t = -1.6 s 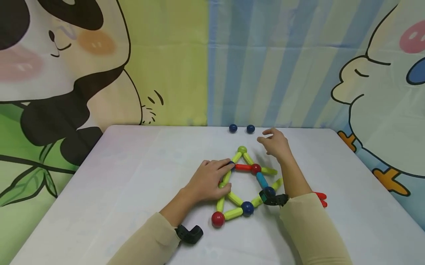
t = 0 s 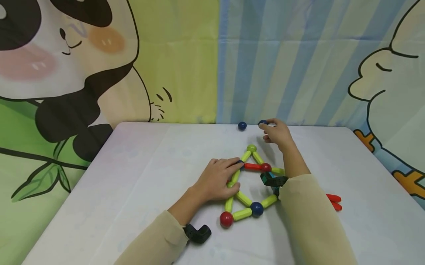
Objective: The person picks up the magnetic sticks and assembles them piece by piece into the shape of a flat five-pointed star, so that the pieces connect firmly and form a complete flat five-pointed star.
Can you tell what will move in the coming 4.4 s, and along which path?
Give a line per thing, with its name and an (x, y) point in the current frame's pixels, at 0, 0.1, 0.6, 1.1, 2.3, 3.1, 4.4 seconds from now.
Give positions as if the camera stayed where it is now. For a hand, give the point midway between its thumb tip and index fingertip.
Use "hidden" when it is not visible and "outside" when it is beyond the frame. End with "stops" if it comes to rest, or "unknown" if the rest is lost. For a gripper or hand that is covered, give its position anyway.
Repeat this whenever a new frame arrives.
dark blue magnetic ball: (263, 124) (266, 123) (281, 123) (295, 149) (295, 175) (279, 155) (252, 144)
left hand: (241, 174) (240, 174) (240, 174) (240, 174) (240, 174) (236, 170) (236, 167)
right hand: (263, 123) (265, 121) (279, 122) (292, 148) (290, 172) (280, 170) (272, 169)

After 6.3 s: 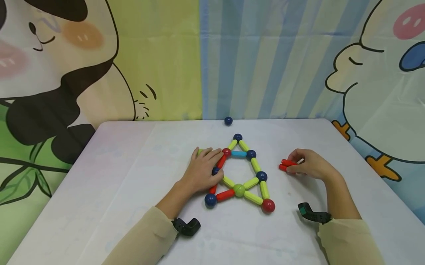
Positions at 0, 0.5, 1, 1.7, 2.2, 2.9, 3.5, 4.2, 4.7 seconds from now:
red magnetic stick: (290, 163) (274, 154) (264, 156) stops
red magnetic stick: (287, 169) (286, 168) (286, 167) (285, 166) (287, 159) (274, 169) (271, 171) stops
right hand: (286, 166) (270, 157) (261, 159) (283, 168) (284, 162) (271, 170) (272, 167) stops

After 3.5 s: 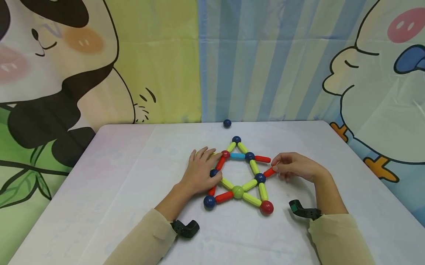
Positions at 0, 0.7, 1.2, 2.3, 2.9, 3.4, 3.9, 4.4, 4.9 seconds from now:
dark blue magnetic ball: (227, 124) (227, 124) (227, 124) (227, 124) (230, 127) (237, 120) (245, 123) (265, 136) (280, 152)
right hand: (271, 168) (269, 167) (270, 165) (233, 123) (227, 127) (234, 119) (244, 122) (262, 135) (277, 150)

